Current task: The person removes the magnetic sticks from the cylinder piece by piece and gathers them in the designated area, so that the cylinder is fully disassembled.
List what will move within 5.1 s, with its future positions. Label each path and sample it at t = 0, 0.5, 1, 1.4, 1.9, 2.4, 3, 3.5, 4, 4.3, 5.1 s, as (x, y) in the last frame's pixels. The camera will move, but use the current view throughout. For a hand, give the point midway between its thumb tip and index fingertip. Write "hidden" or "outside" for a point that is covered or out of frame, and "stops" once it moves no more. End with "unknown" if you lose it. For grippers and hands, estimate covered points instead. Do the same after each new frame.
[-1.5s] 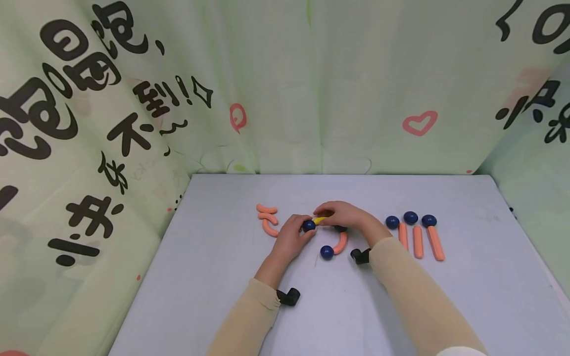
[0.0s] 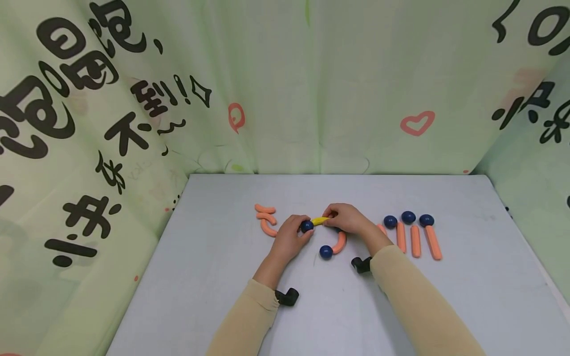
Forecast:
dark blue magnetic ball: (306, 226) (306, 226) (307, 226) (292, 219) (255, 216) (254, 220) stops
left hand: (319, 223) (319, 224) (318, 223) (305, 217) (269, 213) (266, 216) (266, 216) (267, 215) (303, 210) (323, 215) (325, 219)

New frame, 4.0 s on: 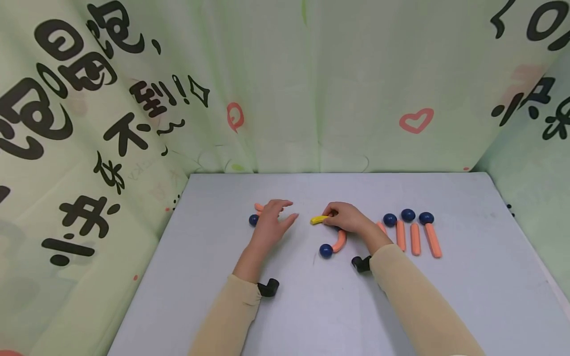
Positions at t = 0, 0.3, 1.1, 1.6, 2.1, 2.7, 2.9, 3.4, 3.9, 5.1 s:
yellow curved magnetic stick: (319, 220) (321, 219) (321, 219) (321, 219) (322, 219) (322, 219) (322, 219) (321, 219) (320, 219) (251, 205)
left hand: (302, 209) (322, 214) (325, 218) (324, 218) (324, 219) (324, 219) (325, 219) (324, 219) (322, 217) (258, 207)
right hand: (330, 219) (331, 218) (330, 219) (336, 217) (346, 221) stops

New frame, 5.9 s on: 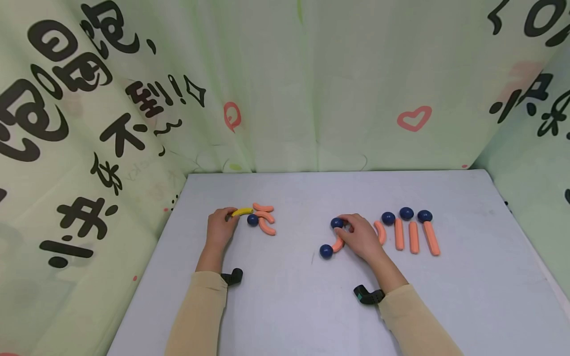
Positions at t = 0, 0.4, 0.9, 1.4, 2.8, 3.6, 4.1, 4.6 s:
dark blue magnetic ball: (337, 223) (337, 223) (337, 224) (337, 223) (336, 223) (337, 220) (348, 212) (372, 199)
left hand: (247, 212) (247, 212) (272, 214) (325, 240) (339, 250) stops
right hand: (343, 222) (343, 222) (343, 222) (344, 222) (343, 222) (344, 218) (355, 210) (376, 199)

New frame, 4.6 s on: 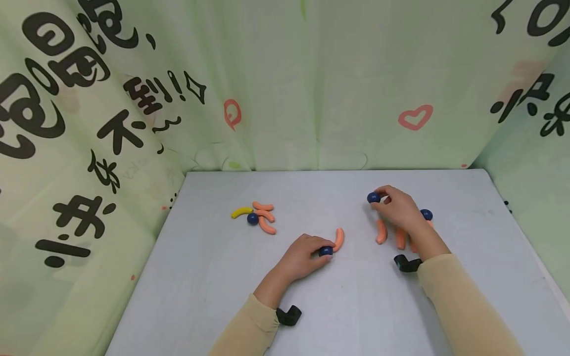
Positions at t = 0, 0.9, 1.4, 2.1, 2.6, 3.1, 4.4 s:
pink curved magnetic stick: (339, 239) (339, 239) (339, 239) (339, 239) (338, 238) (339, 239) (353, 233)
right hand: (377, 198) (377, 204) (376, 203) (354, 219) (345, 225) (347, 229) (360, 220)

